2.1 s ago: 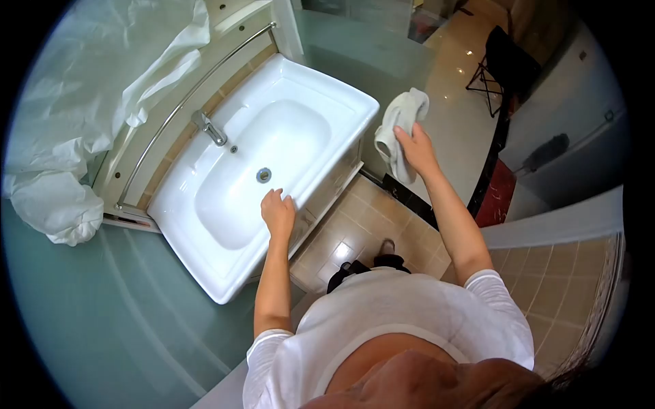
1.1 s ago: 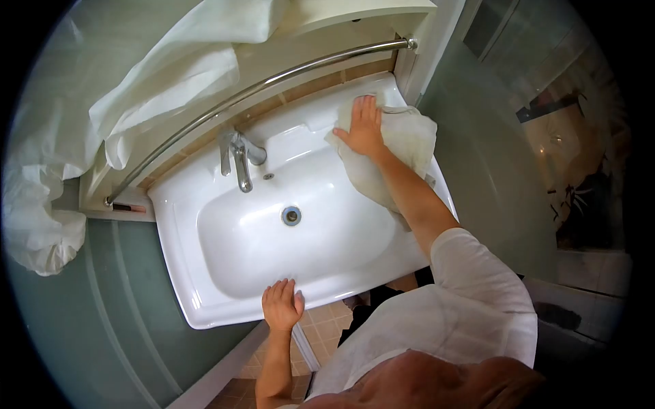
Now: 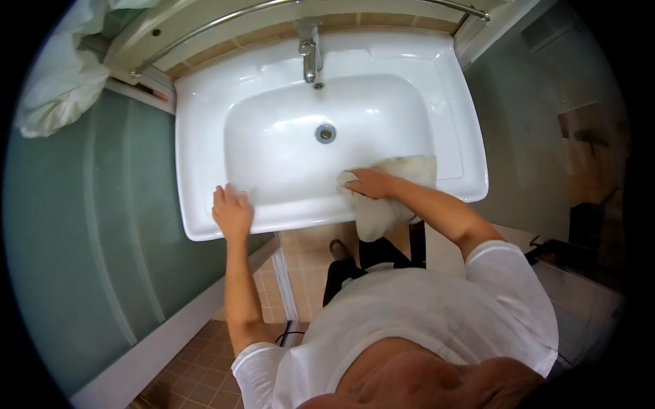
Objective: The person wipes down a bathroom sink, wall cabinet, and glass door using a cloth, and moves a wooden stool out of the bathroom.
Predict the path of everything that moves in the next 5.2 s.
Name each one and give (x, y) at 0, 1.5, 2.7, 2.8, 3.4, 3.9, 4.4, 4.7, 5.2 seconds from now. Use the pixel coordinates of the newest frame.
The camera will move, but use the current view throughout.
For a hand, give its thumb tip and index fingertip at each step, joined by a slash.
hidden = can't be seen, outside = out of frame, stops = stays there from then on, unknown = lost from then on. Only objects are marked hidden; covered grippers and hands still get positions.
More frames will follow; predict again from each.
off-white cleaning cloth: (389, 194) (286, 212) (216, 98) (217, 97) (221, 187) (276, 199) (211, 133) (231, 82) (238, 69)
left hand: (242, 196)/(226, 186) (247, 271)/(236, 262) (199, 219)/(192, 207) (200, 221)/(194, 209) (195, 223)/(178, 216) (200, 214)/(182, 203) (194, 216)/(187, 205) stops
right hand: (349, 184)/(351, 174) (276, 228)/(247, 226) (178, 103)/(169, 83) (179, 108)/(172, 87) (199, 227)/(183, 213) (252, 239)/(234, 222) (192, 153)/(177, 137) (200, 94)/(184, 92) (214, 80)/(200, 76)

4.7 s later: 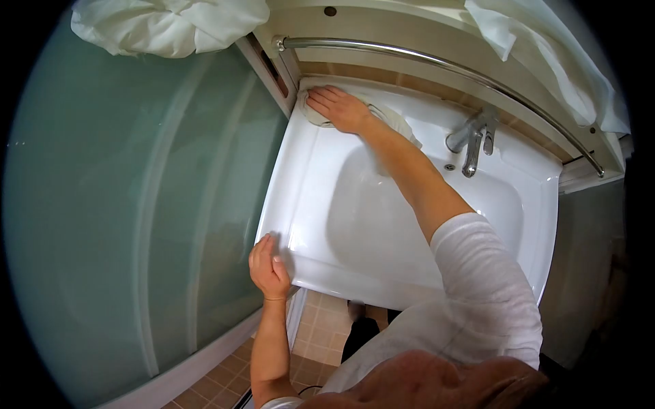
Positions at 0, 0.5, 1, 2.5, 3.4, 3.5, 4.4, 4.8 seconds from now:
off-white cleaning cloth: (368, 118) (391, 112) (359, 121) (194, 211) (337, 340) (331, 335) (301, 174) (280, 250)
left hand: (277, 256)/(272, 239) (278, 256)/(274, 241) (277, 256)/(277, 243) (290, 252)/(288, 238) (315, 322)/(333, 302) (315, 322)/(321, 301) (300, 161)/(294, 152) (280, 250)/(273, 235)
right hand: (326, 111)/(309, 99) (358, 109)/(343, 94) (351, 87)/(331, 75) (169, 248)/(163, 193) (345, 349)/(330, 333) (365, 343)/(365, 320) unknown

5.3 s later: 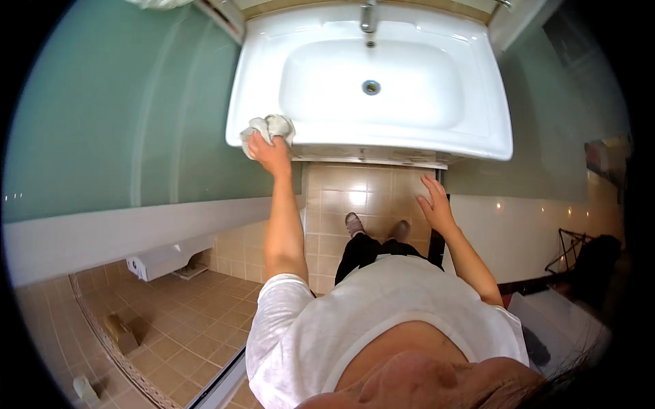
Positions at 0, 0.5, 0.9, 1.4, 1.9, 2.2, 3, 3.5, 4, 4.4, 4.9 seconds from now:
off-white cleaning cloth: (269, 131) (449, 150) (504, 210) (492, 150) (495, 117) (481, 49) (494, 94) (492, 168) (514, 173) (590, 169) hidden
left hand: (273, 138)/(259, 131) (443, 157)/(435, 138) (500, 208)/(499, 199) (438, 140)/(431, 129) (440, 145)/(431, 132) (441, 146)/(434, 128) (441, 143)/(432, 131) (444, 140)/(429, 134) (512, 175)/(508, 156) (581, 209)/(592, 181) unknown
right hand: (420, 198)/(423, 178) (455, 237)/(457, 223) (485, 217)/(500, 199) (464, 155)/(493, 142) (498, 127)/(513, 110) (486, 55)/(498, 47) (492, 109)/(510, 99) (489, 177)/(498, 173) (506, 195)/(518, 175) (608, 219)/(618, 200) (604, 207)/(609, 185)

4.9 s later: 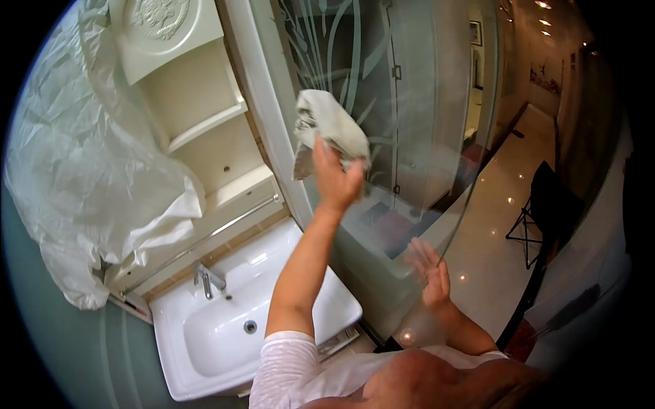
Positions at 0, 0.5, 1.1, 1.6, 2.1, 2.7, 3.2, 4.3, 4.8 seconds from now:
off-white cleaning cloth: (327, 128) (284, 42) (350, 70) (241, 43) (281, 138) (292, 192) (272, 105) (253, 176) (215, 57)
left hand: (360, 161)/(340, 133) (320, 54)/(308, 51) (392, 124)/(377, 80) (266, 32)/(255, 23) (304, 152)/(295, 137) (293, 190)/(290, 188) (279, 126)/(274, 107) (262, 187)/(258, 177) (216, 64)/(210, 53)
right hand: (435, 267)/(425, 242) (437, 269)/(427, 247) (440, 264)/(427, 239) (444, 272)/(433, 250) (449, 271)/(435, 249) (442, 267)/(431, 246) (444, 269)/(433, 249) (444, 264)/(434, 243) (445, 262)/(436, 246)

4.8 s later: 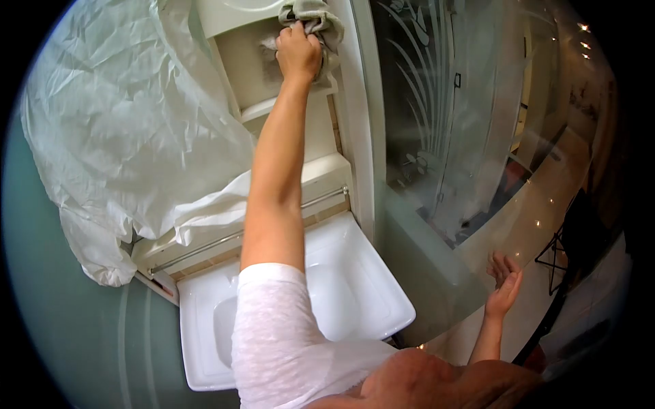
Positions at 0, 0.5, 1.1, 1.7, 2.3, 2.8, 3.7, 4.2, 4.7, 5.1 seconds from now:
off-white cleaning cloth: (312, 29) (312, 64) (278, 75) (286, 84) outside (338, 22) (240, 56) (280, 92) (459, 94) (500, 272)
left hand: (314, 36)/(306, 24) (317, 65)/(309, 71) (277, 81)/(272, 76) (276, 95)/(274, 88) outside (335, 31)/(338, 23) (247, 65)/(235, 53) (283, 104)/(275, 92) (455, 89)/(446, 74) (503, 278)/(507, 252)
right hand: (515, 272)/(507, 257) (516, 277)/(506, 262) (516, 275)/(508, 260) (514, 274)/(506, 257) (515, 277)/(506, 262) (514, 277)/(506, 262) (513, 277)/(506, 261) (505, 275)/(498, 259) (500, 272)/(496, 254) (501, 280)/(493, 256)

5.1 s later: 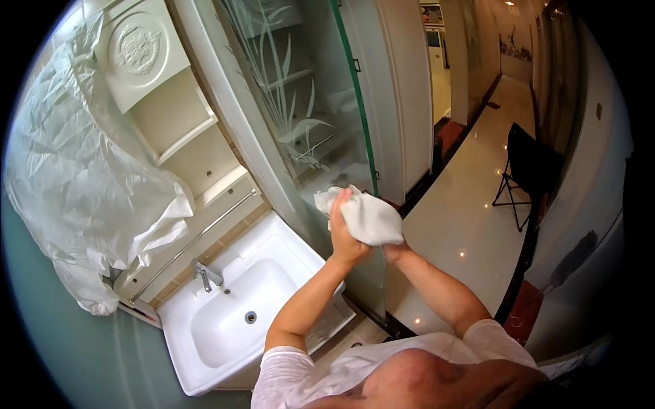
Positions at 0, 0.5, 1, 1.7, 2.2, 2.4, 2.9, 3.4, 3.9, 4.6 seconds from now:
off-white cleaning cloth: (363, 217) (289, 59) (311, 189) (291, 303) (306, 338) (372, 377) outside outside hidden hidden
left hand: (373, 222)/(361, 197) (288, 61)/(286, 47) (323, 186)/(307, 176) (283, 294)/(288, 291) (302, 331)/(305, 324) (372, 373)/(369, 367) (408, 395)/(406, 392) outside outside unknown
right hand: (376, 224)/(367, 206) (383, 215)/(367, 204) (381, 216)/(366, 203) (431, 379)/(433, 378) outside outside outside outside outside outside

